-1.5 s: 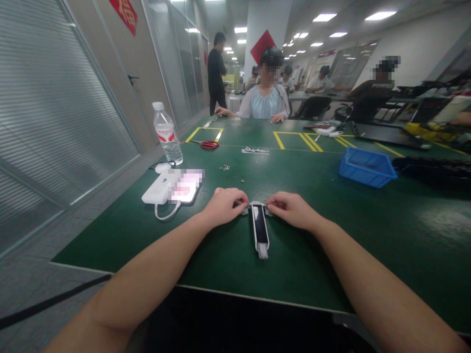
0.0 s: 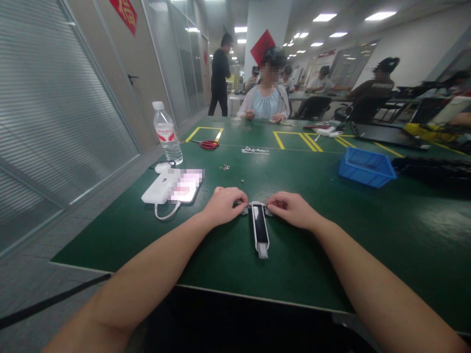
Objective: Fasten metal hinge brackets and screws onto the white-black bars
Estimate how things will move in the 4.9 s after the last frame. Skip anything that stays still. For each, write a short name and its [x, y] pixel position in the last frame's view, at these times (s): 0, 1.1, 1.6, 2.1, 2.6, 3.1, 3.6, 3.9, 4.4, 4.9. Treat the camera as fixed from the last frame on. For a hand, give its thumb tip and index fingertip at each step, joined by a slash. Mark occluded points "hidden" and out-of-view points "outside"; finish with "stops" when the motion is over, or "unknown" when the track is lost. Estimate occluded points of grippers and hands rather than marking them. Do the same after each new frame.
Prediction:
small screw: [242, 180] [249, 182] [268, 197] [268, 203] [267, 202] hidden hidden hidden hidden hidden
right hand: [269, 207]/[267, 209] [252, 184]/[249, 185] [273, 202]/[270, 200] [270, 207]/[268, 205] [269, 208]/[265, 201] [269, 208]/[266, 202] [270, 205]/[266, 202] [269, 203]/[266, 200] [269, 201]/[263, 197] [269, 199]/[262, 197]

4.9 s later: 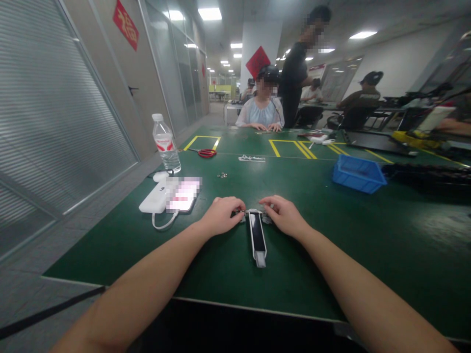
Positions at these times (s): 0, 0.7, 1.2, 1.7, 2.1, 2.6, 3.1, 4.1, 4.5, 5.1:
right hand: [266, 207]/[259, 205] [263, 214]/[263, 213] stops

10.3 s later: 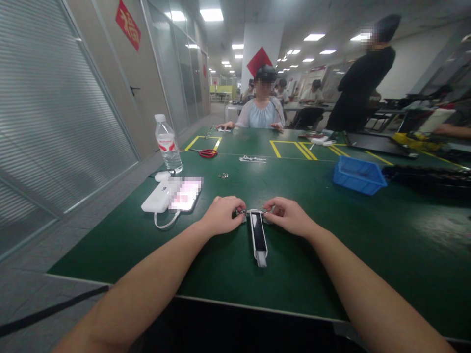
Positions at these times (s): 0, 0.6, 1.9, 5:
white-black bar: [258, 236] [258, 236] [267, 223] hidden
metal hinge bracket: [244, 219] [244, 219] [248, 222] [437, 240]
right hand: [266, 216]/[265, 212] [266, 215]/[263, 214] [263, 227]/[260, 205] unknown

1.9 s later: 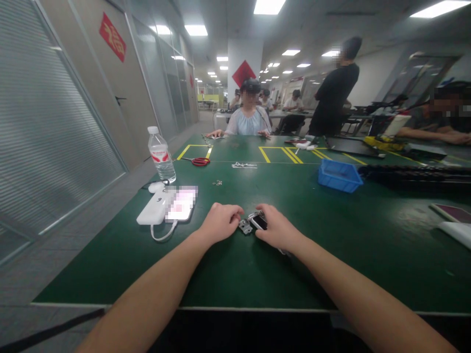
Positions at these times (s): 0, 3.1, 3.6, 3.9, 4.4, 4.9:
white-black bar: [263, 227] hidden [450, 254] stops
metal hinge bracket: [245, 227] [409, 229] stops

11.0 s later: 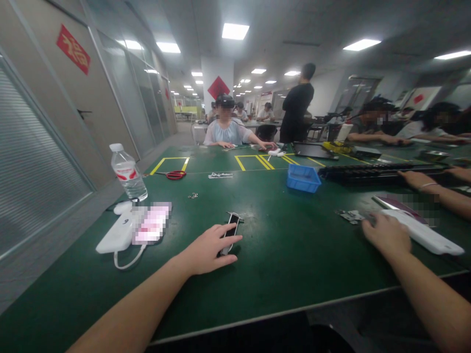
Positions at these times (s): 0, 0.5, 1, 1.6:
white-black bar: [230, 234] [237, 253] stops
left hand: [234, 258]/[243, 239] [244, 291]/[247, 254] stops
right hand: [362, 219]/[369, 216] [374, 226]/[375, 222] [367, 218]/[375, 216] [335, 207]/[340, 207]

